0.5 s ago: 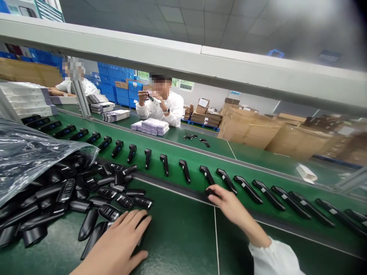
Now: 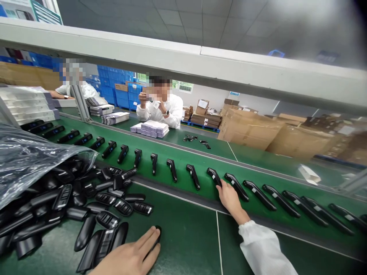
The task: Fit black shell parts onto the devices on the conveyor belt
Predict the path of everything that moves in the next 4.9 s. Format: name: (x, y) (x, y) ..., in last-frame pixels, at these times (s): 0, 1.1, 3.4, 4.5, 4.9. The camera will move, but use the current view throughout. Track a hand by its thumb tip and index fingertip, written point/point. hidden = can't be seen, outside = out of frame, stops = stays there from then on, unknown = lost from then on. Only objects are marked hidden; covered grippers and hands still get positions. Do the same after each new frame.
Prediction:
black plastic shell: (157, 233) (186, 263) (226, 187) hidden hidden
black plastic shell: hidden hidden (160, 227) (227, 188) hidden
left hand: (136, 253)/(161, 245) (166, 267)/(182, 253) (157, 221)/(161, 223) (162, 221)/(161, 202) (43, 202)/(27, 195)
right hand: (219, 185)/(220, 179) (186, 259)/(175, 244) (230, 191)/(228, 182) (227, 190)/(226, 183) (170, 201)/(164, 192)

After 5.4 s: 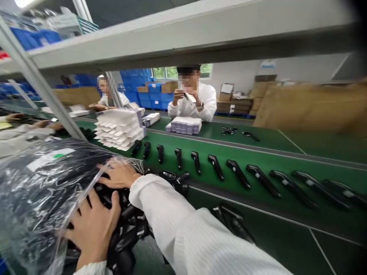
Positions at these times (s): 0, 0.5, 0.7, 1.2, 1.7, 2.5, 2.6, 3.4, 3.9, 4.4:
pile of black shell parts: (123, 214) (166, 236) (177, 235) (198, 222) (190, 205) stops
black plastic shell: hidden hidden hidden (339, 236) outside hidden hidden hidden hidden hidden
black plastic shell: hidden hidden hidden hidden hidden hidden hidden (361, 222) (349, 198) hidden
black plastic shell: hidden hidden hidden hidden hidden hidden hidden hidden (298, 212) (361, 217)
left hand: (113, 194)/(92, 188) (160, 214)/(150, 203) (194, 224)/(181, 208) (322, 268)/(306, 226) outside outside/(360, 243) (348, 256)/(337, 237) (358, 225)/(342, 214) (294, 219)/(290, 209) (360, 214)/(339, 210)
right hand: (98, 181)/(101, 168) (155, 199)/(151, 195) (192, 207)/(181, 201) (342, 234)/(317, 219) outside outside outside outside/(350, 207) (357, 202)/(343, 189) outside/(357, 213)

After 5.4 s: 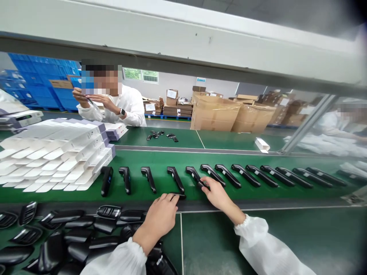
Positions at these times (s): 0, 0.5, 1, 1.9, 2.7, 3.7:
black plastic shell: (179, 196) (188, 202) hidden hidden hidden hidden
black plastic shell: hidden hidden (178, 256) (218, 187) hidden hidden
black plastic shell: hidden hidden hidden (139, 213) (210, 186) hidden
black plastic shell: hidden hidden hidden (148, 231) (165, 235) (200, 182)
left hand: (175, 206)/(181, 198) (179, 200)/(183, 200) (161, 246)/(169, 239) (130, 223)/(143, 208) (156, 240)/(166, 225) (167, 261)/(174, 262)
right hand: (203, 187)/(198, 179) (190, 199)/(185, 191) (181, 259)/(175, 238) (217, 186)/(213, 179) (207, 187)/(203, 181) (202, 185)/(199, 176)

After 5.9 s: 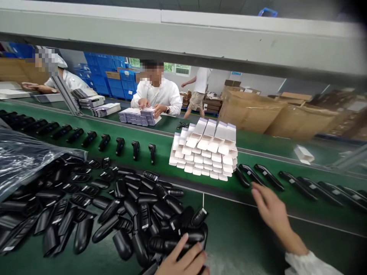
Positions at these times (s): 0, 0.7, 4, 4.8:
black plastic shell: (199, 218) (199, 203) hidden hidden
black plastic shell: hidden hidden (195, 165) (206, 166)
left hand: outside/(208, 269) (171, 249)/(180, 238) (170, 231)/(173, 223) (185, 180)/(183, 175)
right hand: (255, 194)/(252, 184) (197, 204)/(196, 192) (194, 168)/(193, 164) (208, 172)/(207, 170)

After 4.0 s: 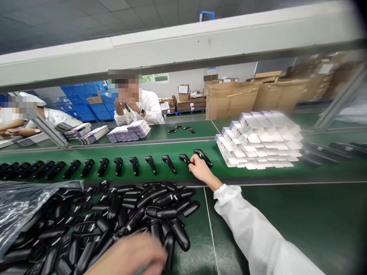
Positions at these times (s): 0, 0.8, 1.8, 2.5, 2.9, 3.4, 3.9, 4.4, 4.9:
black plastic shell: (190, 163) (201, 161) hidden hidden hidden hidden hidden hidden hidden
black plastic shell: hidden (182, 179) (188, 178) (212, 164) hidden hidden hidden hidden hidden
black plastic shell: hidden hidden hidden (186, 185) (188, 183) (205, 163) hidden hidden hidden
black plastic shell: hidden hidden hidden hidden hidden (191, 188) (184, 174) (202, 164) hidden
black plastic shell: hidden hidden hidden hidden hidden hidden hidden (198, 195) (189, 178)
left hand: (174, 231)/(177, 223) (183, 180)/(180, 175) (187, 185)/(188, 182) (182, 190)/(185, 190) (189, 185)/(191, 187) (187, 198)/(190, 196) (184, 178)/(187, 172) (193, 198)/(200, 192) (186, 181)/(187, 185)
right hand: (190, 166)/(188, 163) (204, 166)/(204, 165) (185, 178)/(187, 172) (215, 165)/(212, 159) (194, 181)/(189, 171) (209, 167)/(206, 159) (186, 174)/(186, 171) (204, 167)/(203, 161) (192, 181)/(193, 180)

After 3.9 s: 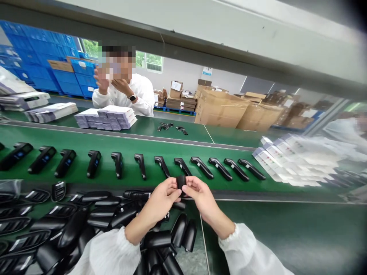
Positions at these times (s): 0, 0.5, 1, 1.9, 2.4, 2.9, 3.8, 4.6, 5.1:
black plastic shell: (181, 184) (196, 171) hidden hidden hidden hidden hidden hidden hidden
black plastic shell: hidden (193, 210) (186, 189) (197, 170) hidden hidden hidden hidden hidden
black plastic shell: hidden hidden hidden hidden hidden hidden (155, 182) (182, 171) hidden
left hand: (182, 190)/(184, 182) (186, 213)/(195, 206) (182, 194)/(183, 198) (182, 191)/(179, 200) (189, 243)/(191, 231) (173, 186)/(170, 186) (151, 183)/(155, 185) (163, 188)/(170, 180) (170, 190)/(166, 179)
right hand: (185, 185)/(183, 180) (197, 175)/(196, 168) (190, 194)/(189, 191) (191, 174)/(192, 166) (188, 175)/(185, 166) (177, 176)/(177, 172) (177, 175)/(174, 165) (183, 173)/(182, 169) (170, 177)/(168, 173)

